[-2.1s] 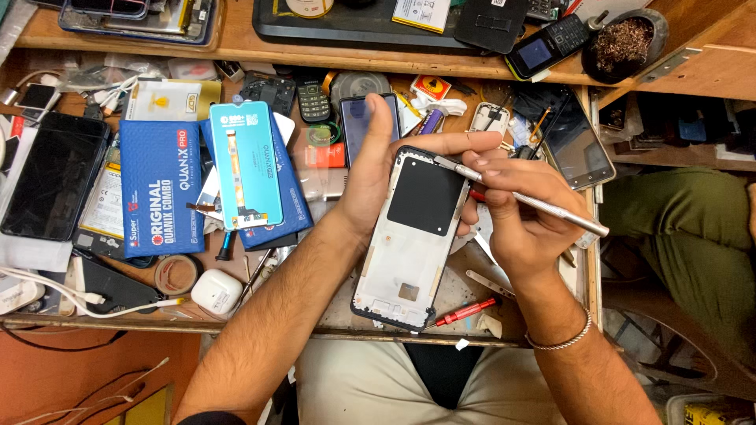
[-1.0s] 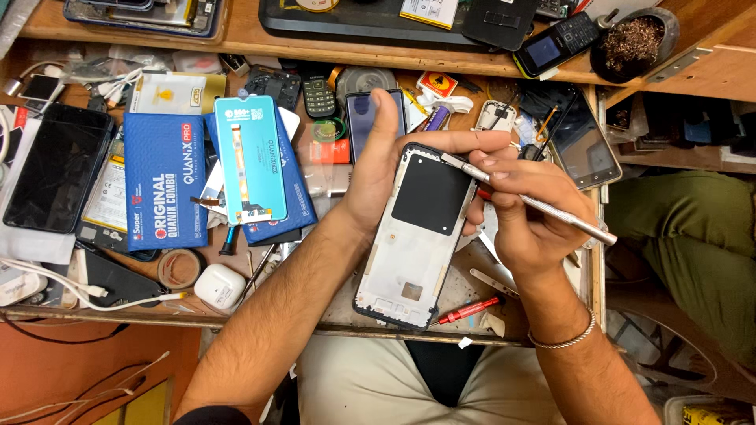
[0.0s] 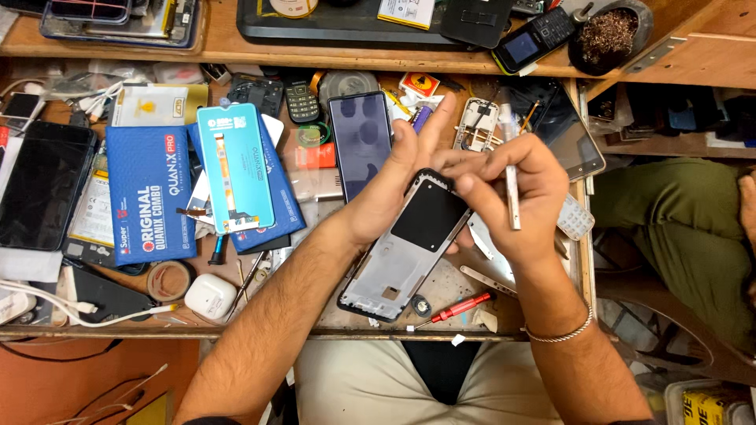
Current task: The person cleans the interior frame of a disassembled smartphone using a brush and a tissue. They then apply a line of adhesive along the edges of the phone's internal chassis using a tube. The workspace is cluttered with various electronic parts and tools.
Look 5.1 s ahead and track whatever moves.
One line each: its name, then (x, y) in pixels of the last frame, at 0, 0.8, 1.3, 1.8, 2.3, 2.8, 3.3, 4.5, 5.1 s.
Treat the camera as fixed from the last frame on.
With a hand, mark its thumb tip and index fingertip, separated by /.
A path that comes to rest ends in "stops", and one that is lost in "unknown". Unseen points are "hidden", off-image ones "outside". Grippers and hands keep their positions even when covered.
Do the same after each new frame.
smartphone chassis frame with black patch: (405, 246) (408, 236) (410, 238) (411, 237) (409, 236) (412, 231) (390, 203) (342, 174) (358, 173)
silver pen-shaped craft knife: (512, 183) (531, 161) (520, 172) (520, 174) (533, 159) (546, 146) (526, 160) (444, 296) (444, 296)
blue and white adhesive tube: hidden hidden hidden hidden hidden hidden (436, 250) (433, 234) (521, 133)
white tissue: hidden hidden hidden hidden hidden hidden (453, 231) (407, 276) (329, 308)
left hand: (392, 121)/(453, 97) (378, 99)/(448, 93) (392, 116)/(445, 91) (377, 110)/(445, 89) (373, 103)/(455, 95) (353, 111)/(437, 78) (275, 100)/(392, 44) (217, 62)/(371, 51) (254, 72)/(386, 57)
right hand: (465, 176)/(491, 177) (484, 162)/(514, 156) (467, 175)/(503, 165) (476, 175)/(503, 165) (476, 170)/(505, 168) (501, 154)/(527, 141) (514, 157)/(517, 136) (440, 242)/(433, 211) (532, 150)/(541, 144)

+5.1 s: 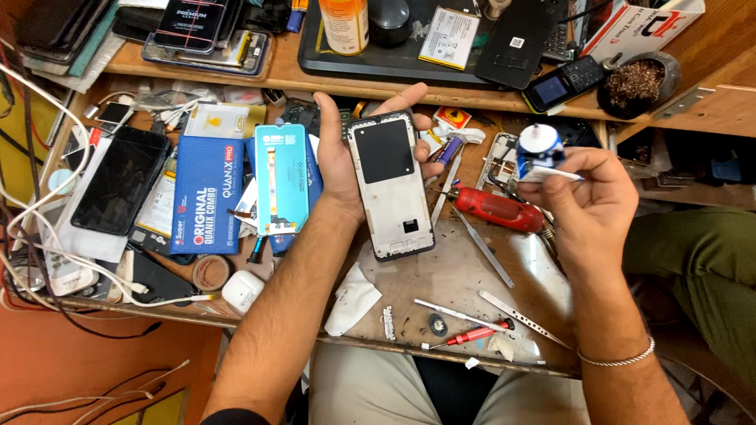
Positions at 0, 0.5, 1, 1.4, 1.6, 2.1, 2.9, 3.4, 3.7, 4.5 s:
smartphone chassis frame with black patch: (391, 185) (395, 191) (415, 203) (447, 211) (444, 211) stops
blue and white adhesive tube: (541, 156) (540, 150) (531, 133) (491, 169) (466, 179) (441, 188) (443, 195) stops
left hand: (312, 96)/(421, 87) (311, 100)/(423, 92) (355, 104)/(453, 114) (371, 141)/(455, 136) (369, 148)/(452, 137) (366, 158)/(457, 141) (368, 162)/(458, 150) stops
right hand: (551, 171)/(561, 167) (541, 166)/(555, 187) (530, 150)/(537, 123) (488, 177)/(494, 160) (461, 187)/(473, 158) (434, 191)/(448, 180) (434, 195)/(450, 190) (436, 192)/(452, 189) stops

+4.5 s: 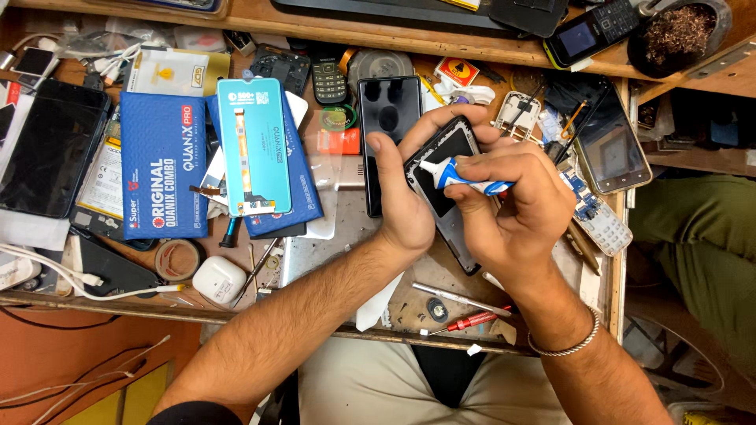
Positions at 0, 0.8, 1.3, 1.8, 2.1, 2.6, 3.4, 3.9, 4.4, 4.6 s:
blue and white adhesive tube: (463, 179) (469, 170) (474, 171) (478, 166) (479, 165) (477, 169) (486, 160) (488, 160) stops
right hand: (447, 175)/(472, 171) (452, 168)/(476, 162) (457, 167)/(482, 162) (462, 164)/(486, 159) (463, 162)/(489, 158) (460, 163)/(486, 159) (467, 157)/(494, 154) (470, 155)/(494, 154) (475, 155)/(498, 156) (476, 154)/(502, 150)

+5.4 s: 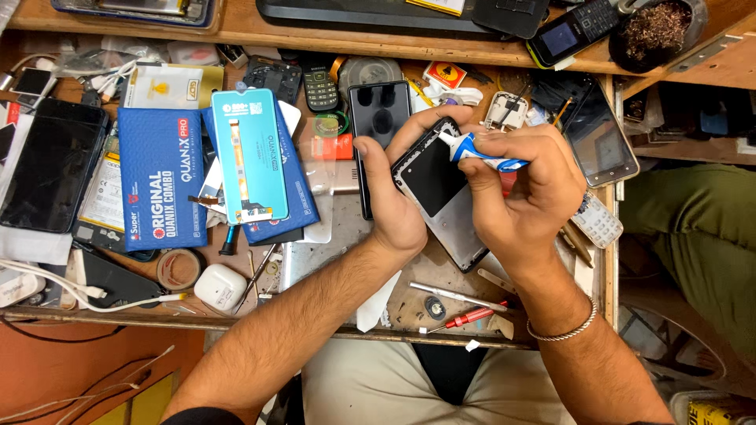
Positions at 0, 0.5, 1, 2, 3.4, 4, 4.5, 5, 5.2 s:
smartphone chassis frame with black patch: (445, 195) (444, 195) (445, 193) (447, 193) (461, 142) (510, 133) (512, 134) (521, 131) (520, 132)
blue and white adhesive tube: (480, 153) (485, 149) (490, 146) (495, 143) (550, 124) (708, 112) (493, 157) (492, 162) (490, 163)
left hand: (350, 138)/(459, 122) (350, 139)/(457, 121) (352, 135)/(459, 118) (352, 135)/(461, 118) (340, 110)/(400, 67) (471, 159)/(478, 121) (480, 169)/(484, 126) (478, 177)/(487, 123) (478, 176)/(487, 122)
right hand: (465, 151)/(487, 148) (470, 147)/(494, 149) (475, 142)/(495, 144) (481, 140)/(503, 141) (597, 118)/(548, 96) (674, 105)/(710, 106) (480, 157)/(499, 142) (476, 161)/(496, 149) (474, 163)/(494, 149)

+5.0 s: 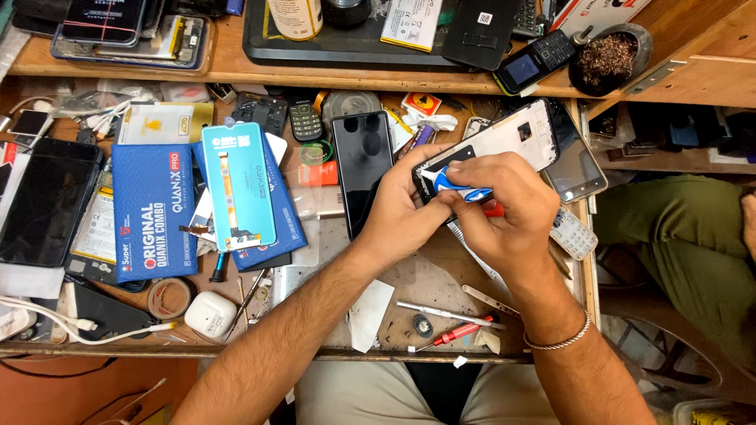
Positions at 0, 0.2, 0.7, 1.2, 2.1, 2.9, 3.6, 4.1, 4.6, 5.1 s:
blue and white adhesive tube: (457, 187) (456, 187) (456, 186) (459, 184) (467, 177) (478, 171) (488, 166) (496, 160) (509, 154) (518, 149)
right hand: (445, 186)/(458, 175) (443, 189)/(457, 175) (446, 186)/(460, 175) (448, 185)/(462, 173) (455, 180)/(472, 168) (464, 169)/(480, 161) (475, 162)/(493, 157) (484, 158)/(501, 152) (494, 150)/(513, 145) (501, 144)/(520, 139)

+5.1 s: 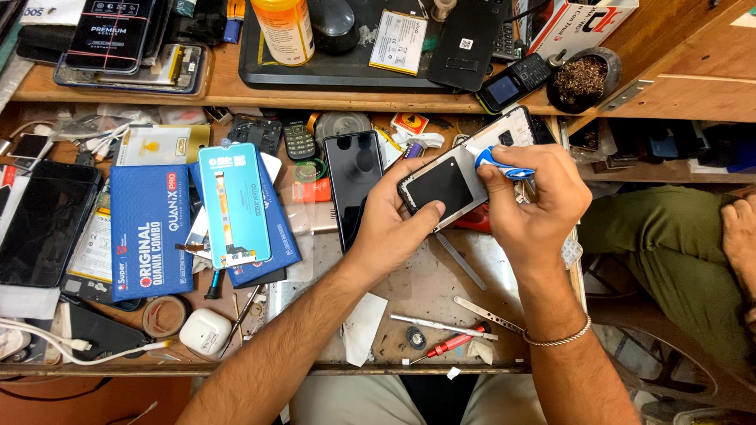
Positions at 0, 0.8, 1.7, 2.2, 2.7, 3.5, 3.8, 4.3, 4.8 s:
blue and white adhesive tube: (500, 165) (508, 159) (517, 155) (525, 150) (535, 146) (550, 143) (554, 142) (560, 140) (563, 139)
right hand: (484, 161)/(501, 156) (492, 155)/(510, 151) (501, 147)/(518, 146) (510, 145)/(527, 147) (517, 142)/(536, 143) (531, 136)/(550, 139) (536, 134)/(555, 137) (544, 132)/(562, 135) (548, 132)/(564, 136)

